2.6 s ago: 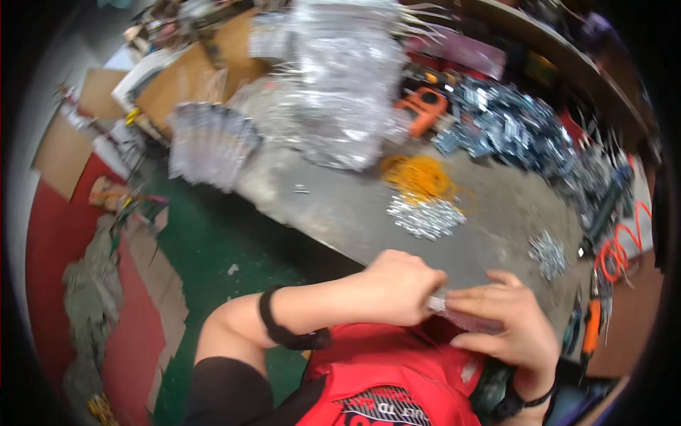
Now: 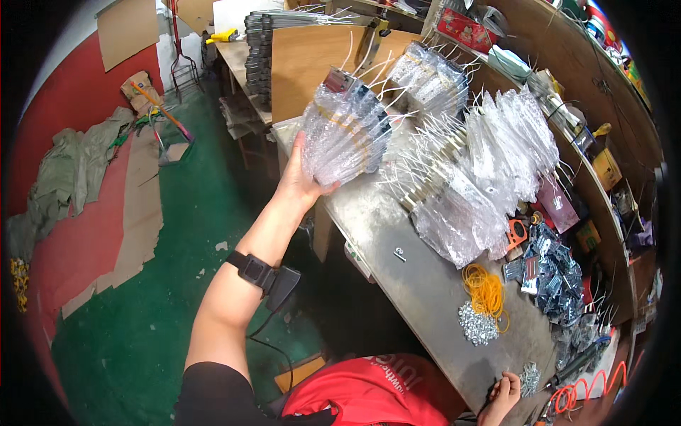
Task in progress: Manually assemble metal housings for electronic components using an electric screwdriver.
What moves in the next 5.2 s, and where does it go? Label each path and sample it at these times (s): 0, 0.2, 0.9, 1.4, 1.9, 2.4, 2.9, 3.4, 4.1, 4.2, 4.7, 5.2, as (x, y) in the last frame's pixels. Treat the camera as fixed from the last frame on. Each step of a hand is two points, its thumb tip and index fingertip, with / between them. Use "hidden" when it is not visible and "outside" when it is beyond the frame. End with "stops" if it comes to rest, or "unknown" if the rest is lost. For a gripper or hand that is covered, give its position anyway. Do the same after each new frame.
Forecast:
bundle of bubble-wrapped heating elements: (343, 130) (368, 119) (431, 104) (445, 102) (446, 99) (448, 98) (455, 106) (454, 107) (461, 107) (451, 111) (439, 89) hidden
left hand: (299, 127)/(327, 134) (331, 114)/(351, 126) (408, 107)/(417, 120) (428, 107)/(433, 125) (436, 111)/(430, 131) (440, 109)/(440, 133) (444, 112)/(443, 138) (440, 111)/(438, 135) (446, 111)/(441, 137) (435, 116)/(432, 139) (390, 76)/(393, 79) (437, 195)/(455, 165)
right hand: (503, 378)/(505, 373) (500, 379)/(499, 375) (497, 386)/(493, 385) (494, 390)/(489, 389) (494, 390)/(491, 390) (494, 390)/(492, 390) (495, 391)/(491, 391) (493, 392)/(490, 391) (494, 390)/(490, 391) (491, 389)/(486, 390) (486, 391)/(481, 390) (486, 383)/(485, 381)

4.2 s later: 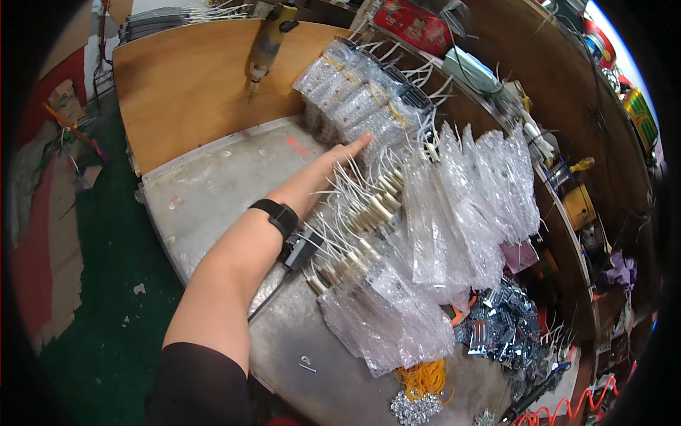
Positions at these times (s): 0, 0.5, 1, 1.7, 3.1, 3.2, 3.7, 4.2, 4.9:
bundle of bubble-wrapped heating elements: (389, 128) (374, 99) hidden hidden hidden hidden hidden hidden hidden
bubble-wrapped heating element with white wires: hidden hidden hidden (434, 348) outside outside outside outside outside
small stack of metal housing plates: hidden hidden hidden hidden hidden hidden (501, 382) (494, 403) (491, 409)
left hand: (367, 134)/(361, 161) (301, 84)/(307, 87) (361, 283)/(391, 238) (401, 370)/(438, 348) outside/(428, 421) outside/(438, 418) outside/(433, 407) outside/(443, 419) outside/(426, 425)
right hand: outside outside outside outside (466, 383)/(471, 371) (481, 383)/(482, 379) (496, 371)/(512, 354) (481, 397)/(483, 388) (498, 390)/(501, 381)

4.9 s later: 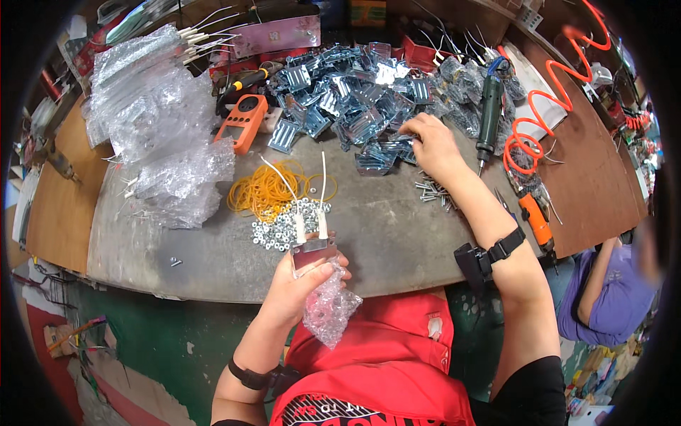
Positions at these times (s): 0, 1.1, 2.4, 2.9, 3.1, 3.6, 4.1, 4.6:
bubble-wrapped heating element with white wires: (323, 288) (335, 298) (360, 282) (367, 282) (372, 286) (377, 295) (382, 279) (389, 276)
ribbed metal housing plate: (405, 144) (407, 244) (361, 226) (372, 227) (377, 230) (384, 224) stops
silver screw: hidden hidden hidden hidden hidden (372, 246) (379, 229) (376, 232)
left hand: (333, 266)/(329, 237) (346, 264)/(349, 256) (346, 231)/(376, 244) (359, 230)/(388, 242) (364, 236)/(392, 251) (387, 267)/(393, 247) (399, 251)/(385, 250) (379, 128)/(372, 119)
right hand: (416, 140)/(405, 131) (415, 236)/(420, 216) (427, 203)/(422, 196) (405, 243)/(409, 234) (404, 253)/(403, 245) (382, 250)/(384, 247) (380, 281)/(400, 217) (386, 275)/(397, 221)

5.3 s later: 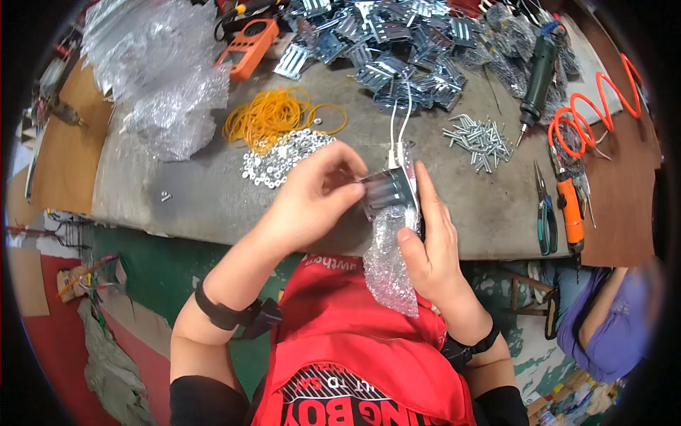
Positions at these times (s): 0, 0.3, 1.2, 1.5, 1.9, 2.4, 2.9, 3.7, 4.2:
ribbed metal housing plate: (413, 181) (419, 168) (415, 162) (414, 163) (413, 166) (404, 183) (402, 188) (397, 193) (397, 194)
ribbed metal housing plate: (384, 191) (376, 173) (399, 167) (395, 164) (400, 163) (389, 179) (388, 187) (386, 193) (387, 194)
orange power screwdriver: (569, 211) (569, 211) (569, 211) (569, 211) (569, 211) (565, 207) (578, 233) (503, 210) (502, 209)
left hand: (361, 189)/(362, 167) (351, 161)/(352, 148) (380, 149)/(377, 141) (380, 162)/(382, 144) (403, 221)/(403, 170) (393, 244)/(395, 195) (394, 255)/(392, 200) (393, 259)/(384, 202) (394, 259)/(384, 202)
right hand: (402, 233)/(425, 169) (407, 230)/(427, 168) (403, 231)/(427, 167) (399, 236)/(428, 170) (398, 240)/(428, 176) (566, 223)/(582, 204) (599, 231)/(574, 192) (531, 200)/(514, 178) (529, 200)/(512, 179)

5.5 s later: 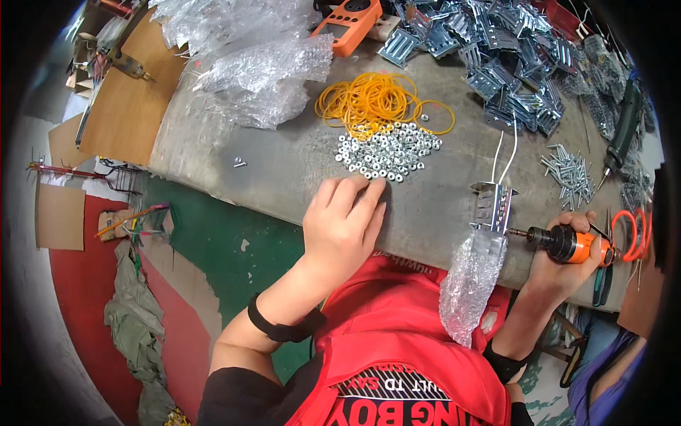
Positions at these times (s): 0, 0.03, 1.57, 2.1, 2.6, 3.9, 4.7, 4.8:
ribbed metal housing plate: (501, 209) (501, 209) (496, 211) (498, 212) (498, 212) (491, 209) stops
orange power screwdriver: (575, 246) (574, 246) (574, 247) (574, 251) (571, 254) (582, 265) (584, 258) (582, 257)
small silver nut: hidden hidden (477, 227) (480, 230) hidden (454, 226) stops
left hand: (372, 203)/(382, 180) (372, 204)/(383, 182) (468, 234)/(474, 223) (473, 234)/(474, 226) (473, 238)/(475, 232) (463, 303)/(452, 216) (469, 302)/(458, 211) (468, 302)/(459, 211)
right hand: (596, 238)/(591, 215) (596, 238)/(590, 215) (599, 245)/(588, 222) (599, 249)/(591, 227) (598, 252)/(591, 232) (598, 258)/(591, 237) (603, 251)/(597, 229) (602, 249)/(595, 229)

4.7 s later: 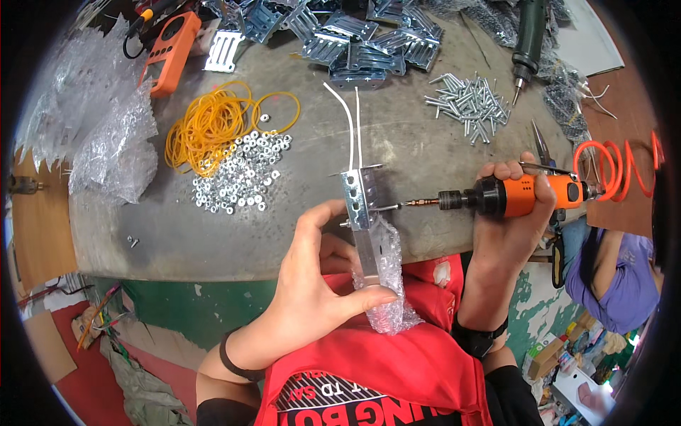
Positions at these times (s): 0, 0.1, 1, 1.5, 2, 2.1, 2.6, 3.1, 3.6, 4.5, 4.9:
bubble-wrapped heating element with white wires: (375, 258) (376, 258) (378, 257) (378, 256) (379, 257) (378, 258) (376, 278) (376, 278) (375, 274) (369, 268) (365, 265)
ribbed metal housing plate: (361, 197) (360, 198) (361, 198) (361, 197) (362, 198) (361, 197) (351, 228) (351, 228) (365, 215) (351, 213) (349, 208)
ribbed metal housing plate: (350, 199) (350, 200) (353, 200) (353, 199) (355, 199) (353, 199) (350, 223) (350, 223) (354, 214) (343, 214) (344, 217)
orange power screwdriver: (521, 196) (518, 196) (520, 194) (509, 193) (505, 193) (504, 191) (508, 195) (511, 186) (509, 187) (506, 189) (494, 193)
left hand: (392, 296)/(339, 204) (390, 295)/(340, 204) (394, 295)/(348, 204) (394, 295)/(348, 206) (394, 295)/(351, 205) (394, 295)/(348, 206) (282, 232)/(275, 215) (291, 230)/(288, 218) (357, 237)/(345, 233) (342, 247)/(340, 238) (336, 248)/(338, 236)
right hand: (544, 178)/(528, 154) (542, 177)/(525, 155) (543, 176)/(524, 152) (534, 176)/(516, 152) (531, 176)/(512, 152) (531, 172)/(511, 151) (525, 173)/(503, 156) (525, 163)/(506, 147) unknown

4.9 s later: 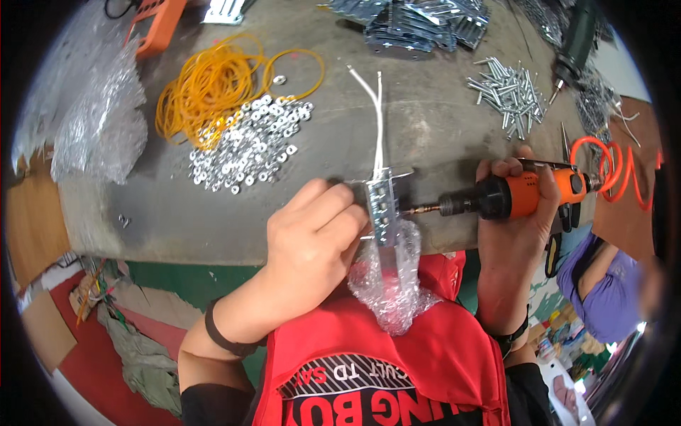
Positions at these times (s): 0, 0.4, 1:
left hand: (353, 233)/(359, 223) (343, 245)/(354, 229) (344, 231)/(357, 219)

